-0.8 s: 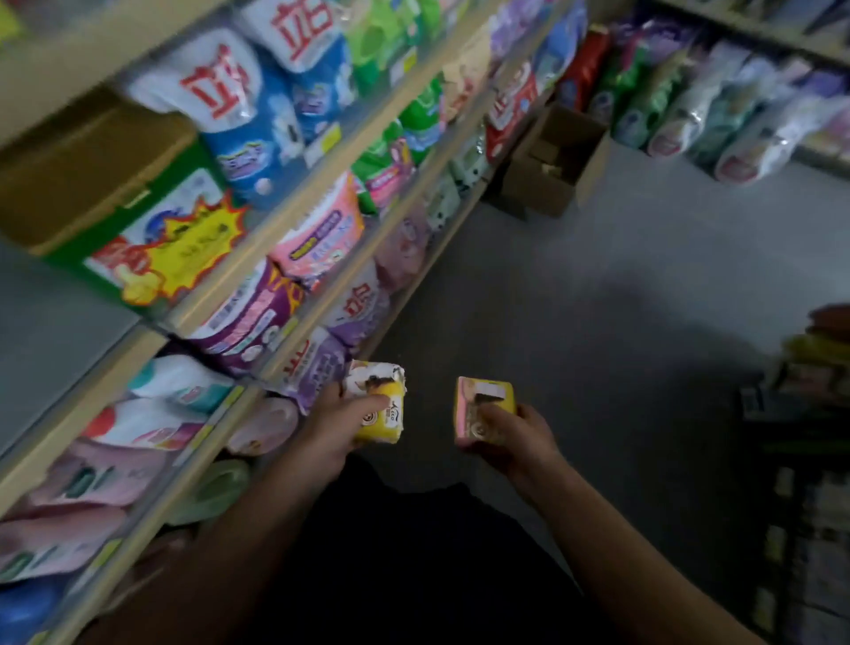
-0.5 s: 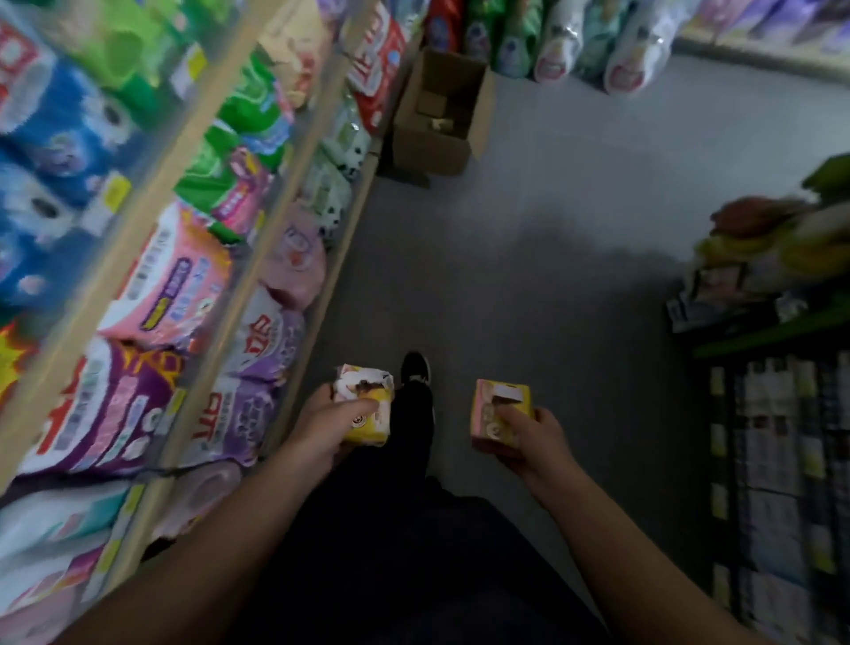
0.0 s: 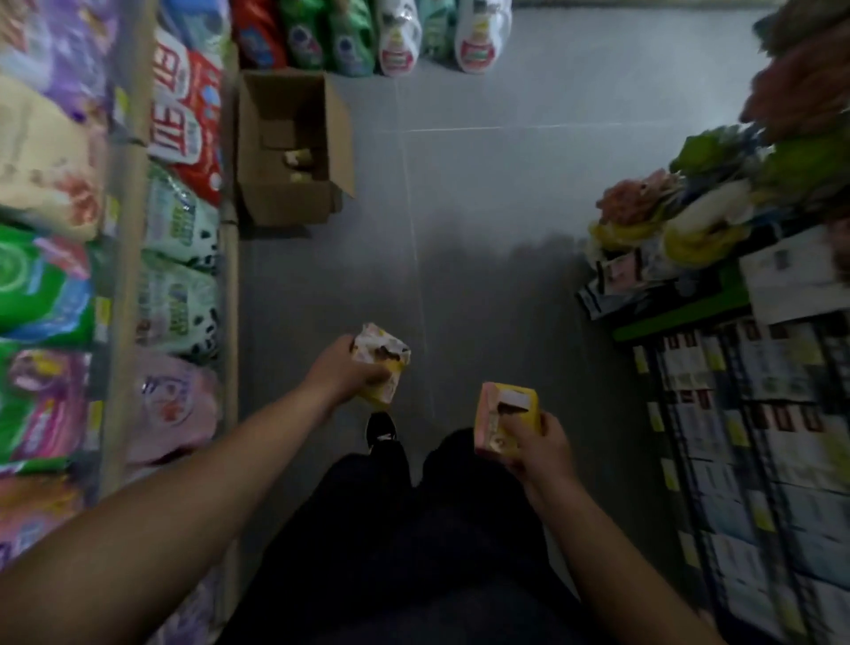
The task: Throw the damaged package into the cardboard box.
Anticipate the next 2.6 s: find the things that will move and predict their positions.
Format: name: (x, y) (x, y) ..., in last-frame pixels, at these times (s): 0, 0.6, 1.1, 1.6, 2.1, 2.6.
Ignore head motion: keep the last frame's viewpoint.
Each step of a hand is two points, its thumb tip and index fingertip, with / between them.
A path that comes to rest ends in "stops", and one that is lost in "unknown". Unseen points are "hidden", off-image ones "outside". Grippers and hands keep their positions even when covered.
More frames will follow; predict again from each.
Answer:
torn yellow and white soap package: (380, 363) (415, 178) (385, 35) outside (293, 83) (316, 171)
yellow and pink soap package: (507, 419) (519, 171) (470, 20) outside (290, 36) (306, 142)
left hand: (386, 372)/(374, 351) (422, 177)/(404, 174) (390, 24)/(373, 37) outside (293, 74)/(287, 92) (318, 165)/(307, 182)
right hand: (502, 419)/(516, 409) (516, 164)/(525, 165) (464, 13)/(472, 18) outside (288, 34)/(285, 36) (304, 142)/(301, 142)

